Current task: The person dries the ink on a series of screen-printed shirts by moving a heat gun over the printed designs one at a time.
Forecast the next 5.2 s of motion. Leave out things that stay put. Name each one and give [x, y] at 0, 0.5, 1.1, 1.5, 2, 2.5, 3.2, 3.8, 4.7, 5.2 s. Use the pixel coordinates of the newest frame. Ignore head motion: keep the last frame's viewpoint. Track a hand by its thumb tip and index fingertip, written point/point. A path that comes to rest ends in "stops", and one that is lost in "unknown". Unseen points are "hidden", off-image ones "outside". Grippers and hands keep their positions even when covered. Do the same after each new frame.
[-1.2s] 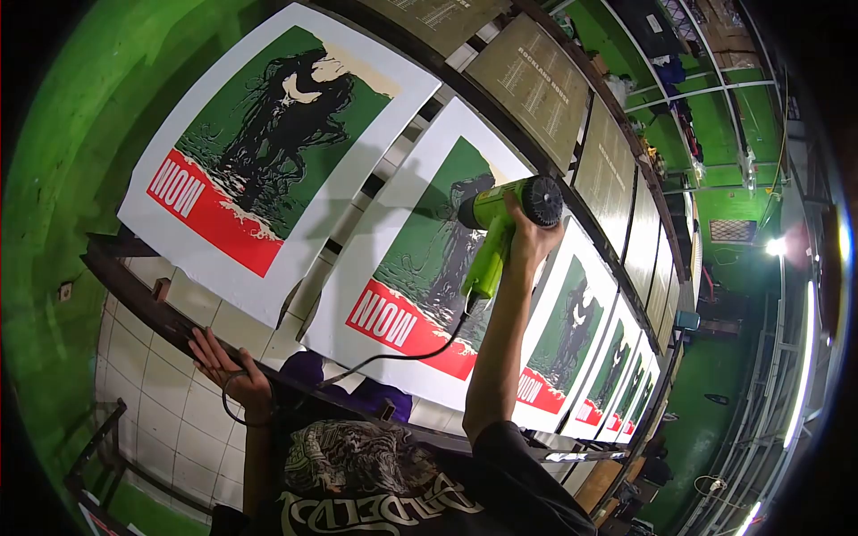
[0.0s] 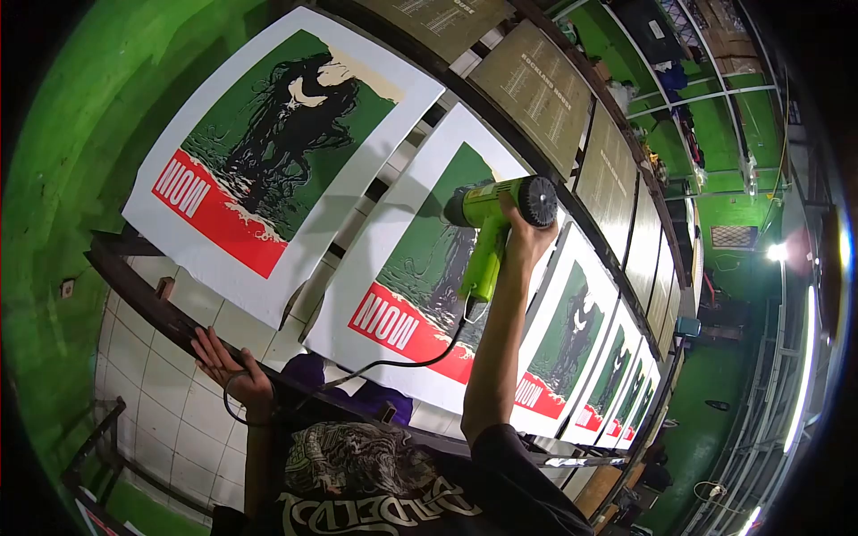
lime green heat gun: [493, 220] [490, 222] [502, 233] [509, 237] [512, 237] [515, 239] [514, 246] [519, 249] [520, 250] [524, 244]
right hand: [504, 197]/[528, 187] [497, 203]/[524, 191] [508, 210]/[538, 201] [522, 215]/[544, 208] [524, 214]/[544, 209] [523, 218]/[550, 209] [524, 227]/[549, 218] [536, 229]/[550, 224] [541, 231]/[555, 226] [543, 222]/[558, 218]

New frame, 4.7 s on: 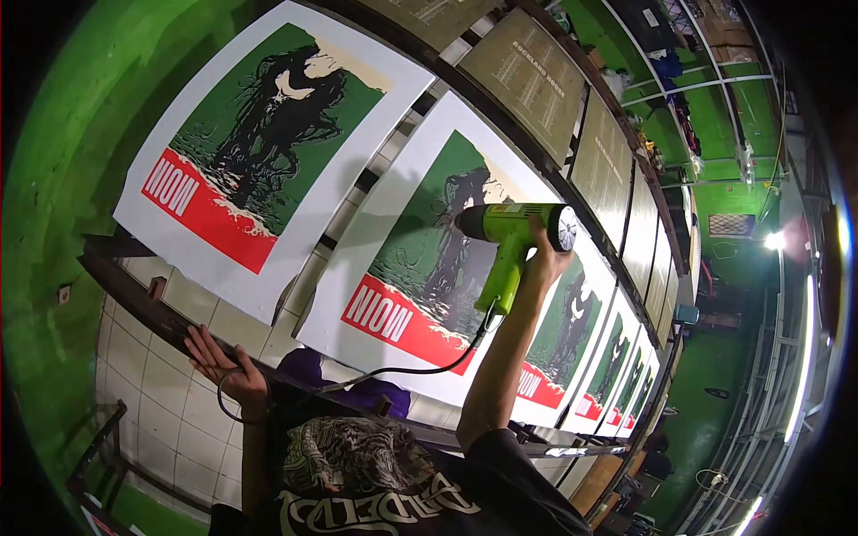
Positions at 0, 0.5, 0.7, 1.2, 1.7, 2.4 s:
right hand: [534, 218]/[549, 212] [537, 208]/[552, 204] [534, 206]/[547, 201] [521, 211]/[540, 206] [517, 216]/[538, 207] [520, 221]/[537, 215]

